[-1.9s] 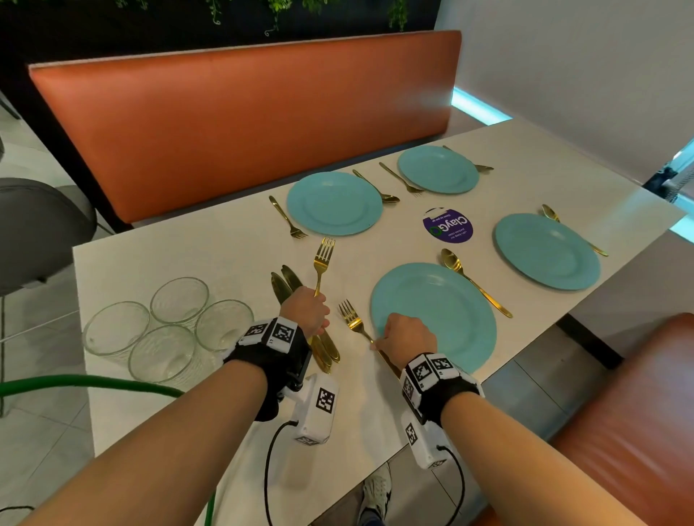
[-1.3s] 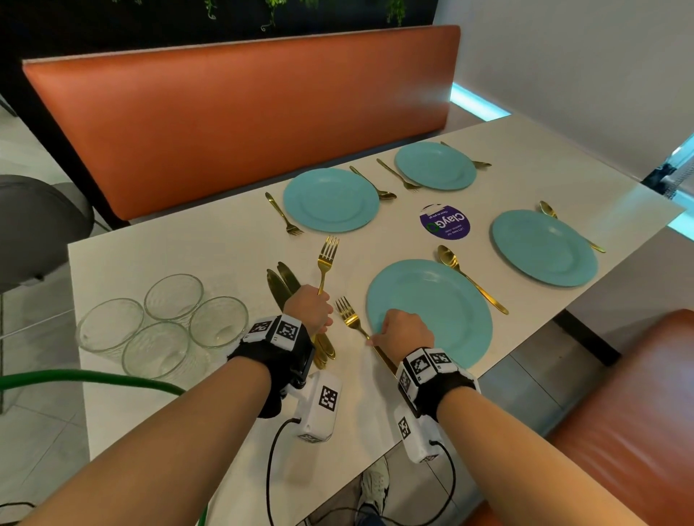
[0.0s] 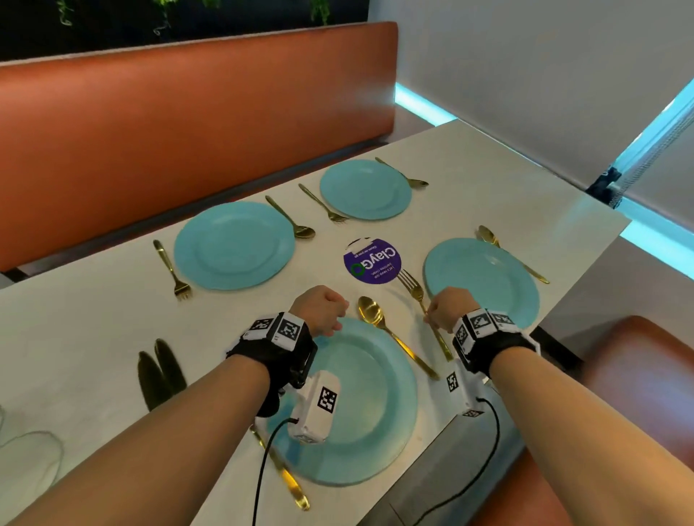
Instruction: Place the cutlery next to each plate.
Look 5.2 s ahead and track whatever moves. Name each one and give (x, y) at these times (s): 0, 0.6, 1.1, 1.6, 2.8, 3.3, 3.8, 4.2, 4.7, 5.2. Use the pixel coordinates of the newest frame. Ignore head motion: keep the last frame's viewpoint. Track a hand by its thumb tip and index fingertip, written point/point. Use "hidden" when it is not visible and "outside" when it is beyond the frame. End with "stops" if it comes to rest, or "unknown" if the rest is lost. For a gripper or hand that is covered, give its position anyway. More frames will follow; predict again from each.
gold knife: (170, 367) (170, 367) (170, 367) (170, 367) (170, 367) (166, 379) (160, 393) (200, 397) (225, 426) (219, 468)
gold knife: (167, 367) (167, 367) (167, 367) (167, 367) (167, 367) (167, 377) (166, 387) (203, 381) (207, 398) (149, 385)
gold knife: (155, 381) (155, 381) (155, 381) (155, 381) (155, 381) (159, 383) (164, 386) (192, 381) (196, 394) (132, 385)
gold knife: (151, 382) (151, 382) (151, 382) (151, 382) (151, 382) (156, 384) (162, 387) (189, 381) (187, 395) (123, 385)
left hand: (347, 301)/(350, 307) (354, 296)/(356, 297) (357, 302)/(359, 302) (359, 302)/(361, 303) (212, 424)/(154, 417) unknown
right hand: (423, 316)/(433, 313) (429, 316)/(441, 313) (434, 309)/(450, 305) (437, 307)/(450, 305) (257, 421)/(281, 400) (247, 440)/(268, 415) (221, 458)/(242, 452) (214, 424)/(215, 437) (227, 430)/(222, 432) (236, 465)/(241, 466)

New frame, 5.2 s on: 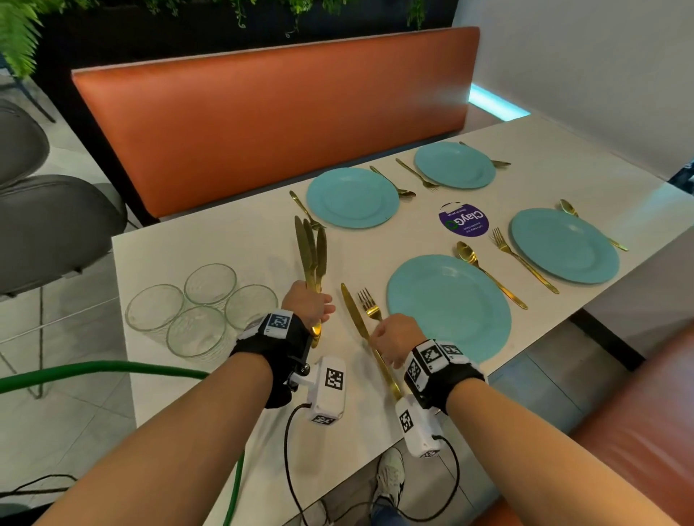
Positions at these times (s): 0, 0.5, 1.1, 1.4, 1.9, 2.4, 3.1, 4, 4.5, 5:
gold knife: (367, 334) (368, 340) (372, 340) (375, 337) (377, 337) (376, 337) (376, 336) (399, 353) stops
gold knife: (320, 271) (318, 277) (324, 275) (327, 275) (330, 278) (327, 279) (326, 279) (429, 234) (515, 241) (504, 267)
gold knife: (311, 268) (309, 274) (316, 272) (320, 270) (322, 275) (319, 275) (319, 276) (406, 226) (419, 207) (426, 208)
gold knife: (306, 267) (304, 273) (311, 271) (314, 269) (316, 272) (313, 273) (313, 274) (401, 225) (414, 205) (423, 206)
left hand: (320, 296)/(325, 292) (318, 297)/(317, 293) (325, 295)/(325, 294) (327, 292)/(326, 291) (328, 294)/(330, 292) (326, 296)/(329, 293) (326, 296)/(329, 294) (413, 247)/(420, 248) (424, 227)/(433, 219) (437, 217)/(436, 218)
right hand: (378, 334)/(375, 342) (378, 341)/(373, 344) (388, 349)/(384, 354) (393, 345)/(388, 348) (394, 344)/(392, 349) (395, 343)/(394, 349) (392, 344)/(392, 349) (420, 248)/(420, 251) (520, 244)/(521, 252) (527, 264)/(521, 270)

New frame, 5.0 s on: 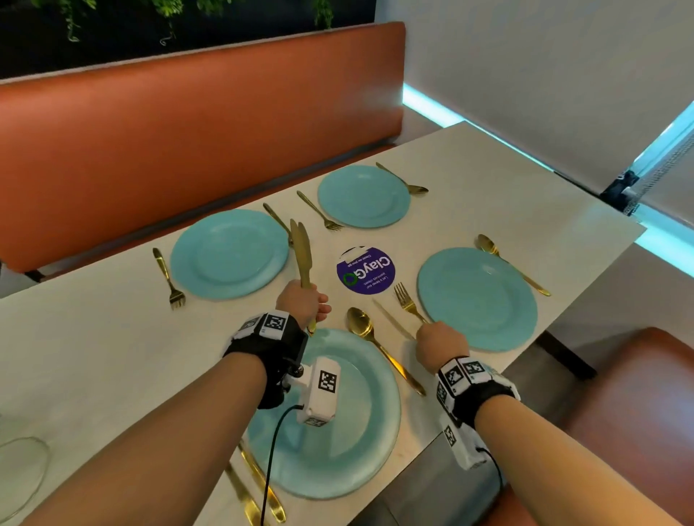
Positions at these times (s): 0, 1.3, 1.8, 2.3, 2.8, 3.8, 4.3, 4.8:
gold knife: (306, 271) (307, 281) (314, 279) (286, 300) (271, 296) (305, 221) (304, 211) (303, 209)
gold knife: (301, 269) (303, 279) (306, 278) (281, 270) (245, 255) (216, 204) (223, 207) (229, 208)
left hand: (311, 289)/(316, 285) (311, 295)/(314, 294) (305, 298)/(313, 296) (279, 287)/(289, 303) (248, 264)/(252, 274) (212, 226)/(222, 225) (218, 229)/(228, 228) (223, 230)/(232, 230)
right hand: (427, 334)/(425, 337) (434, 333)/(435, 343) (419, 319)/(420, 326) (292, 292)/(289, 297) (281, 295)/(281, 292) (303, 220)/(314, 217) (299, 206)/(316, 206) (298, 204)/(317, 203)

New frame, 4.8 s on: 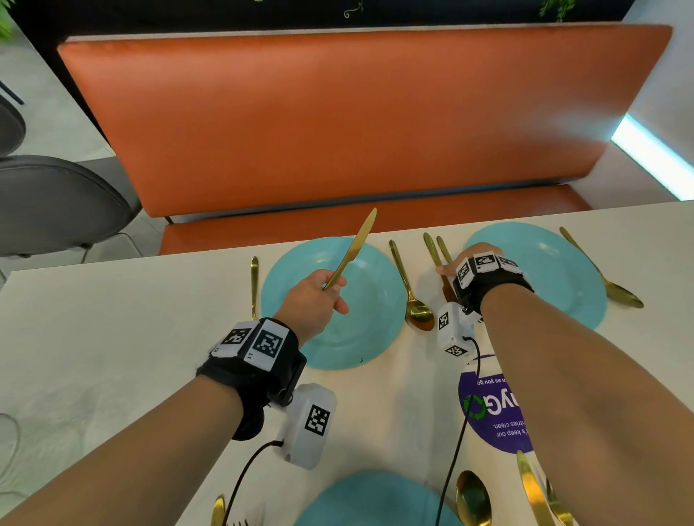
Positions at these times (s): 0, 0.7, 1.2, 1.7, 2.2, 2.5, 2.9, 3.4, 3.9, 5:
gold knife: (441, 271) (440, 268) (441, 269) (441, 285) stops
gold knife: (351, 252) (353, 252) (351, 256) (358, 312) (245, 425) (224, 425) (240, 352) (220, 324) (237, 297) (237, 300)
left hand: (334, 279)/(345, 280) (336, 280)/(348, 280) (334, 283)/(345, 285) (335, 339)/(339, 343) (190, 464)/(214, 449) (154, 401)/(167, 396) (115, 299)/(134, 308) (107, 278)/(111, 295) (115, 272)/(111, 284) (120, 274)/(128, 283)
right hand: (438, 264)/(465, 274) (439, 264)/(468, 272) (438, 262)/(466, 270) (395, 317)/(401, 310) (225, 449)/(230, 423) (187, 453)/(206, 432) (217, 348)/(249, 350) (201, 332)/(231, 320) (216, 296)/(249, 301) (228, 293)/(244, 302)

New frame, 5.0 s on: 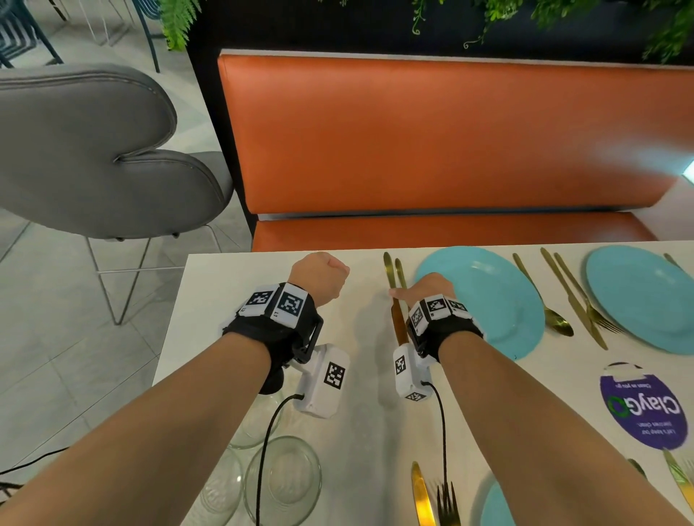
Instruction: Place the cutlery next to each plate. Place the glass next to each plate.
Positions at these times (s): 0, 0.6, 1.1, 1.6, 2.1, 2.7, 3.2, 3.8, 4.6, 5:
clear drinking glass: hidden hidden hidden (291, 474) (291, 474) (342, 481) (631, 464) outside outside outside
clear drinking glass: (284, 482) (284, 482) (284, 482) (284, 482) (214, 483) (245, 495) (467, 424) (649, 337) (676, 342) (689, 361)
left hand: (342, 265)/(347, 273) (401, 389)/(420, 399) outside/(295, 522) (229, 523)/(169, 482) (248, 507)/(201, 458) outside/(236, 463) (495, 476)/(436, 397) (662, 377)/(607, 321) (693, 380)/(636, 326) outside/(647, 342)
right hand: (393, 289)/(418, 297) (409, 407)/(439, 439) outside/(391, 510) outside/(332, 466) (258, 519)/(324, 439) (312, 521)/(366, 456) (581, 483)/(646, 449) outside outside outside

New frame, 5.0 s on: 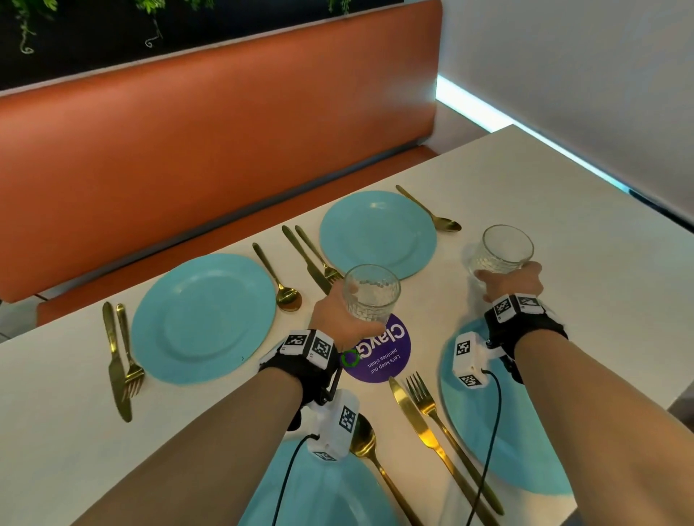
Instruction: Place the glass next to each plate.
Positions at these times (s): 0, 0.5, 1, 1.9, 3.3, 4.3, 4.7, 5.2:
clear drinking glass: (370, 294) (387, 301) (381, 313) stops
clear drinking glass: outside outside outside outside outside (278, 374) (308, 359) (310, 364)
clear drinking glass: outside outside outside outside outside (138, 397) (172, 390) (185, 403)
left hand: (387, 326)/(355, 286) (398, 336)/(372, 292) (387, 352)/(365, 296) outside/(16, 514) outside (148, 448)/(116, 396) (186, 436)/(153, 386) (192, 454)/(165, 396)
right hand: (472, 269)/(514, 270) (471, 279)/(512, 275) (475, 294)/(511, 288) outside/(200, 508) outside (259, 398)/(317, 354) (286, 381)/(342, 346) (302, 394)/(359, 350)

